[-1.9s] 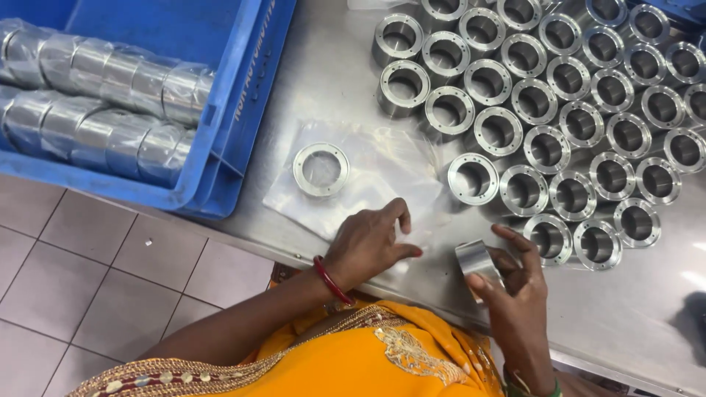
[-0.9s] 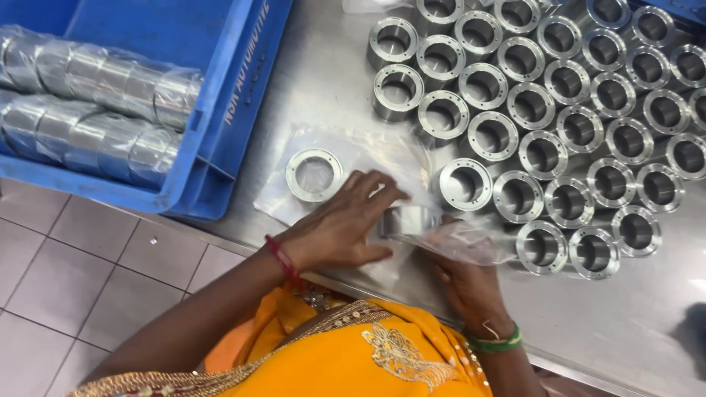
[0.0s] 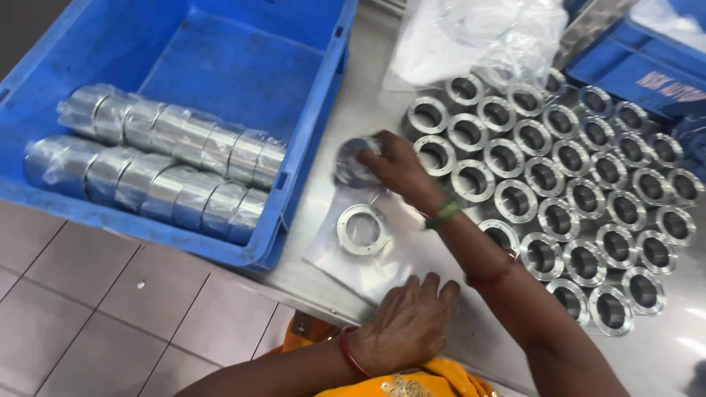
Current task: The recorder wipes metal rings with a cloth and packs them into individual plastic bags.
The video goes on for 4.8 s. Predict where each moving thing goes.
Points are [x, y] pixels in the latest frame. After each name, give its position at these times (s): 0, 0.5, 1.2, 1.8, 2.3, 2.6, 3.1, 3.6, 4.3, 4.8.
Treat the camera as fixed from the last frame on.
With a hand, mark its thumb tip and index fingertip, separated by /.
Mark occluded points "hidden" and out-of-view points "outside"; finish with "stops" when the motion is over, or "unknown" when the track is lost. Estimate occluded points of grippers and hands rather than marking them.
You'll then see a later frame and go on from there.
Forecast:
steel ring: [359, 162] [384, 157] stops
steel ring: [434, 156] [434, 156] [416, 176] [492, 263] [504, 298] [474, 286] [490, 277] [427, 194] [435, 168] [435, 168]
steel ring: [496, 239] [496, 239] [496, 239] [496, 239] [496, 239] [496, 239] [496, 239] [496, 239] [506, 261] [508, 325]
left hand: [439, 334]/[447, 299] [461, 329]/[449, 321] [463, 299]/[456, 293] [454, 287]/[446, 295] [522, 287]/[499, 285] [477, 313]/[483, 271] [487, 299]/[469, 267] [466, 309]/[449, 259] [440, 336]/[442, 312] [452, 308]/[437, 306]
right hand: [367, 154]/[373, 146] [427, 185]/[467, 150] [402, 191]/[429, 146] [491, 274]/[481, 237] [468, 321]/[493, 277] [483, 302]/[483, 288] [471, 325]/[497, 284] [418, 180]/[437, 149] [476, 276]/[492, 247] [479, 340]/[504, 286]

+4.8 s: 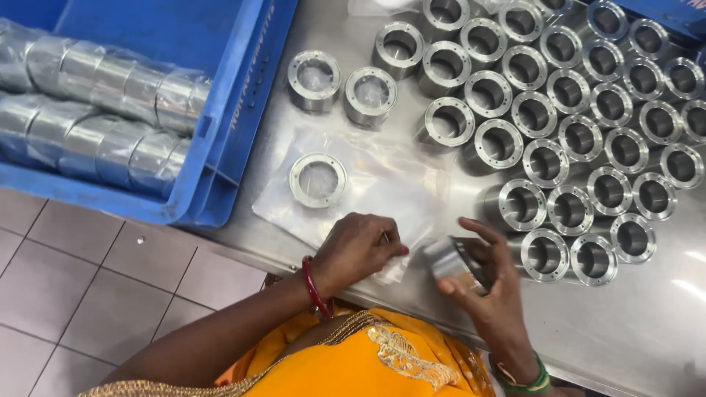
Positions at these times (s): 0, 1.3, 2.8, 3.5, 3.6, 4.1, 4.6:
steel ring: [453, 265] [441, 251] [284, 63] stops
steel ring: [448, 122] [448, 122] [442, 133] [426, 254] [415, 247] [420, 237] [427, 226]
left hand: [405, 250]/[391, 249] [439, 257]/[423, 224] [378, 242]/[376, 234] [402, 231]/[393, 237] [398, 226]/[387, 231] [448, 283]/[460, 236] [421, 248]/[409, 212]
right hand: [430, 281]/[460, 224] [450, 274]/[449, 258] [417, 146]/[429, 118] [420, 264]/[450, 217] [422, 247]/[443, 220] [444, 257]/[443, 244] [429, 260]/[438, 241]

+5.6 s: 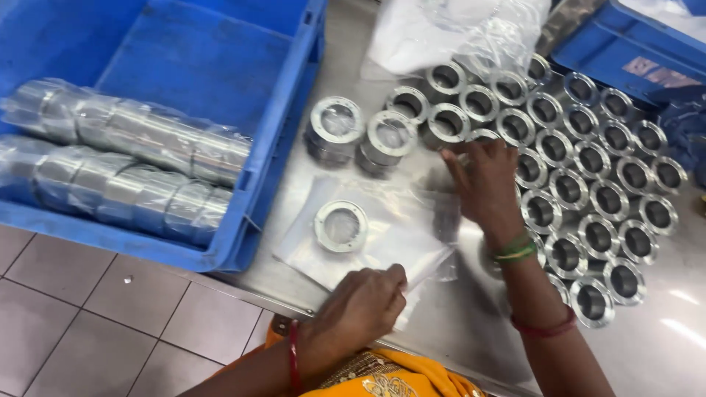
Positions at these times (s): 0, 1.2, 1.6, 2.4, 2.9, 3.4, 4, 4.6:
steel ring: [482, 149] [425, 290] [420, 267] [462, 283] [427, 160] [427, 169] stops
steel ring: [529, 247] [529, 247] [529, 247] [529, 247] [529, 247] [504, 273] [437, 298] [449, 288]
left hand: [402, 293]/[397, 289] [406, 273]/[395, 275] [483, 309]/[474, 297] [452, 301]/[440, 280] [409, 325]/[412, 293] [410, 301]/[391, 287] [411, 276]/[399, 281] [464, 318]/[460, 312]
right hand: [440, 153]/[449, 149] [429, 290]/[446, 271] [444, 297]/[456, 280] [432, 306]/[473, 262] [434, 148]/[447, 139] [454, 290]/[479, 241] [420, 308]/[443, 264] [433, 307]/[441, 297]

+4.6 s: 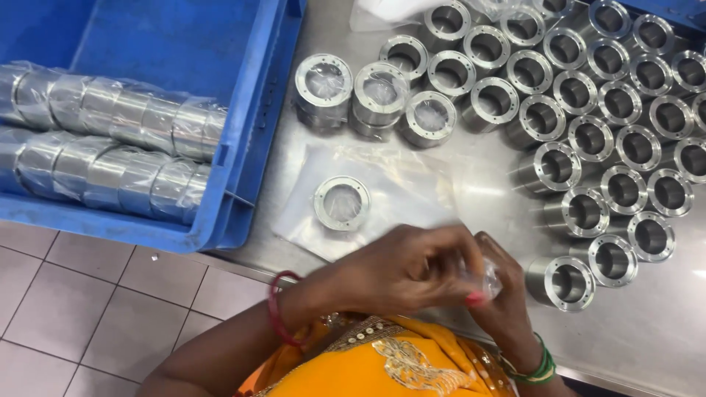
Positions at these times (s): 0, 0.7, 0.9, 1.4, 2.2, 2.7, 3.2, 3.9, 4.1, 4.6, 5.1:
steel ring: [452, 257] [469, 244] [482, 185] [440, 106] stops
steel ring: [565, 283] [565, 283] [565, 283] [565, 283] [467, 280] [393, 236] [479, 253] [497, 171] [472, 170] stops
steel ring: [611, 259] [611, 259] [611, 259] [611, 259] [611, 259] [611, 259] [611, 259] [611, 259] [611, 259] [616, 276] [427, 251]
left hand: [469, 288]/[465, 281] [469, 274]/[445, 231] [436, 296]/[438, 235] [415, 274]/[404, 260] [412, 251]/[402, 254] [479, 271]/[464, 268] [440, 257]/[450, 232] [419, 292]/[421, 265] [403, 275]/[405, 273] [420, 255]/[407, 251] [408, 237]/[395, 233]
right hand: [441, 274]/[449, 263] [451, 252]/[480, 228] [491, 175]/[490, 172] [464, 113]/[466, 114] [458, 287]/[484, 236] [427, 270]/[455, 240] [469, 286]/[460, 265] [515, 161]/[522, 149] [544, 178]/[555, 165] [552, 262]/[632, 251] [433, 248]/[449, 219]

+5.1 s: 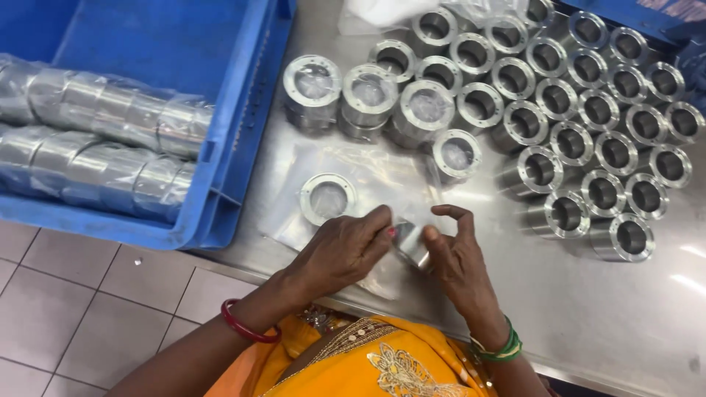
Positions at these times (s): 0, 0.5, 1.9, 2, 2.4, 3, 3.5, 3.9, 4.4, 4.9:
steel ring: [411, 244] [438, 245] [457, 146] stops
steel ring: [565, 213] [565, 213] [565, 213] [565, 199] [500, 256] [465, 252] [440, 248] [486, 262] [474, 199] [481, 201]
steel ring: [538, 169] [538, 169] [538, 169] [538, 169] [538, 169] [538, 169] [538, 169] [538, 169] [538, 169] [534, 203]
left hand: [393, 232]/[381, 228] [434, 287]/[445, 244] [392, 270]/[391, 264] [400, 268]/[384, 260] [406, 244]/[397, 245] [444, 239]/[431, 235] [418, 268]/[421, 230] [473, 282]/[454, 248] [388, 274]/[387, 263] [407, 260]/[396, 254]
right hand: [418, 243]/[434, 216] [449, 275]/[453, 268] [511, 145]/[523, 138] [530, 171]/[562, 153] [466, 263]/[508, 222] [422, 254]/[436, 225] [452, 281]/[447, 277] [444, 281]/[487, 249] [481, 178]/[499, 165] [495, 208]/[512, 185]

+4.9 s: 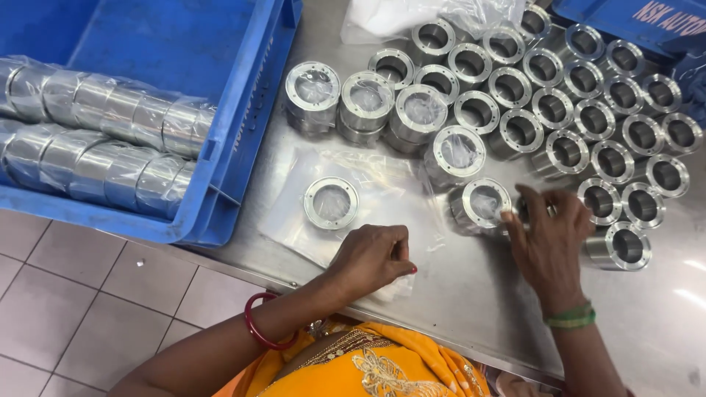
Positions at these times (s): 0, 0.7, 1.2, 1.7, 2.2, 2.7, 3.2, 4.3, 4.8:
steel ring: [537, 210] [424, 242] [441, 248] [495, 250] [538, 214] [526, 199] stops
steel ring: [623, 246] [623, 246] [623, 246] [623, 246] [623, 246] [605, 237] [486, 274] [453, 233] [551, 274]
left hand: [412, 265]/[401, 258] [401, 238]/[389, 236] [430, 279]/[437, 232] [483, 275]/[465, 245] [402, 293]/[403, 261] [413, 265]/[393, 255] [413, 238]/[406, 240] [442, 243]/[452, 215] [456, 312]/[463, 246]
right hand: [500, 216]/[517, 193] [427, 236]/[442, 228] [452, 272]/[456, 262] [451, 285]/[487, 251] [525, 214]/[520, 200] [573, 210]/[633, 208] [465, 273]/[494, 232] [460, 276]/[452, 249] [561, 255]/[582, 248]

